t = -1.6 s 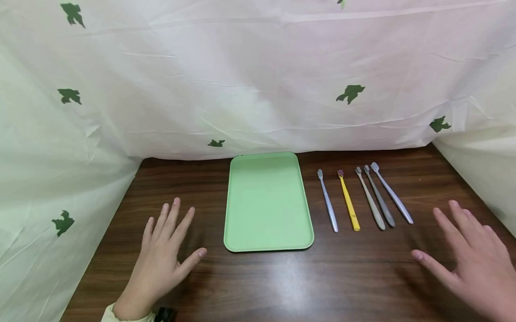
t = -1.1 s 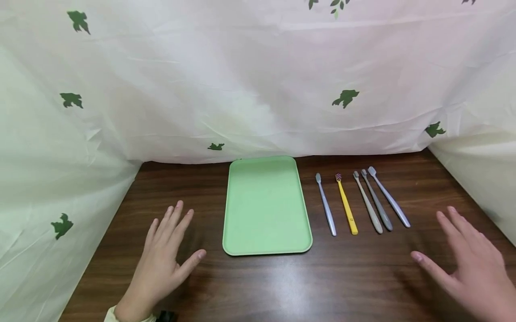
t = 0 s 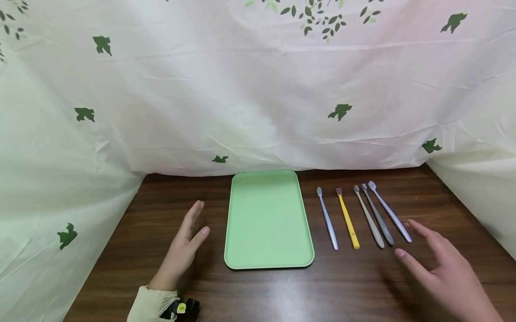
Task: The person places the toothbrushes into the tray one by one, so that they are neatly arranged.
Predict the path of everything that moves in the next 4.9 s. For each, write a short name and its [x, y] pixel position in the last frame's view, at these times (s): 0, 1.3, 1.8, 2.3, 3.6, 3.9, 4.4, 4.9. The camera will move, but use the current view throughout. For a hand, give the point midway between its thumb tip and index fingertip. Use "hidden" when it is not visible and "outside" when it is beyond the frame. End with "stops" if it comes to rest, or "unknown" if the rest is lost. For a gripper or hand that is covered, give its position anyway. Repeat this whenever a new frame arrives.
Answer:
light blue toothbrush: [327, 218] [327, 218] [327, 218] [327, 218] [323, 214] [319, 215] [308, 216] [294, 219]
left hand: [206, 214] [232, 244] stops
right hand: [411, 236] [358, 234] [343, 229] [336, 221] [329, 216] [325, 216] [315, 217] [301, 221]

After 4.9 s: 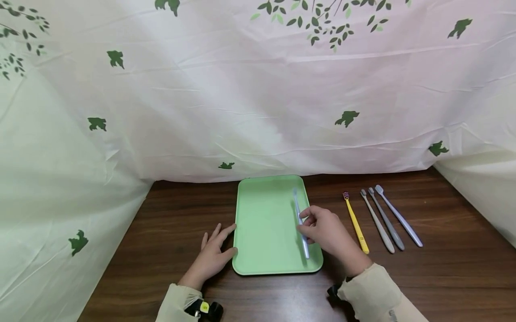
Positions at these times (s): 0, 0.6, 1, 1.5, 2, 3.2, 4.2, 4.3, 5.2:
light blue toothbrush: [301, 224] [282, 226] [271, 229] [263, 226] [254, 228] [244, 229] stops
right hand: [304, 226] [285, 230] [273, 231] [264, 229] [256, 231] [244, 232] [250, 234] [253, 232] [283, 228]

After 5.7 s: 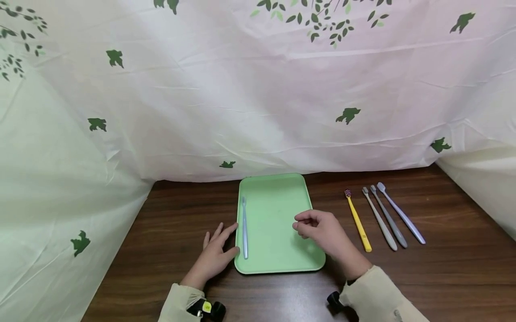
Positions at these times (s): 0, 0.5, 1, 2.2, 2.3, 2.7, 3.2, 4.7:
right hand: [298, 225] [310, 219] [316, 216] [342, 207] [344, 206] [352, 209] [360, 210] [361, 221]

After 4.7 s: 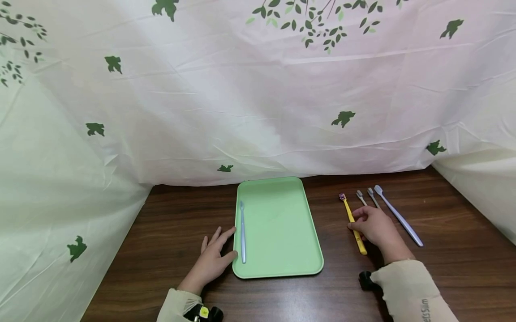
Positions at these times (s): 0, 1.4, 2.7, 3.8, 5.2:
yellow toothbrush: [352, 223] [334, 219] [304, 222] [273, 226] [254, 227]
right hand: [358, 224] [340, 220] [307, 224] [276, 228] [256, 231]

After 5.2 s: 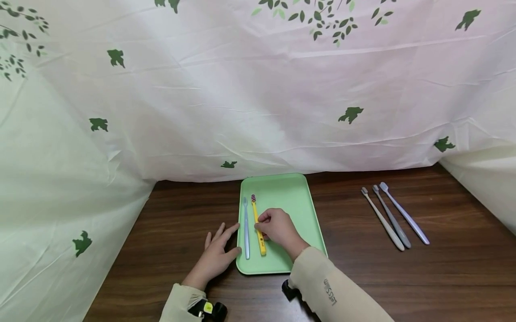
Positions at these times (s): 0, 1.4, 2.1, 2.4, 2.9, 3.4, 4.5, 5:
right hand: [260, 227] [258, 228] [262, 228] [269, 225] [282, 221] [305, 216] [350, 205] [360, 208]

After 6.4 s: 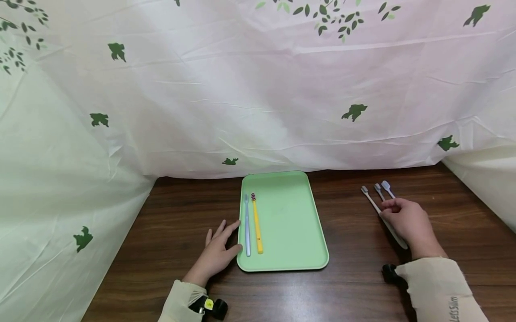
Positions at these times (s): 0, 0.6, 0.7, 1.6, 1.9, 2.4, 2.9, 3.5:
off-white toothbrush: [384, 217] [383, 218] [384, 218] [373, 221] [368, 215] [352, 213] [341, 214] [324, 216]
right hand: [391, 212] [389, 214] [389, 214] [376, 218] [372, 213] [354, 208] [343, 209] [325, 210]

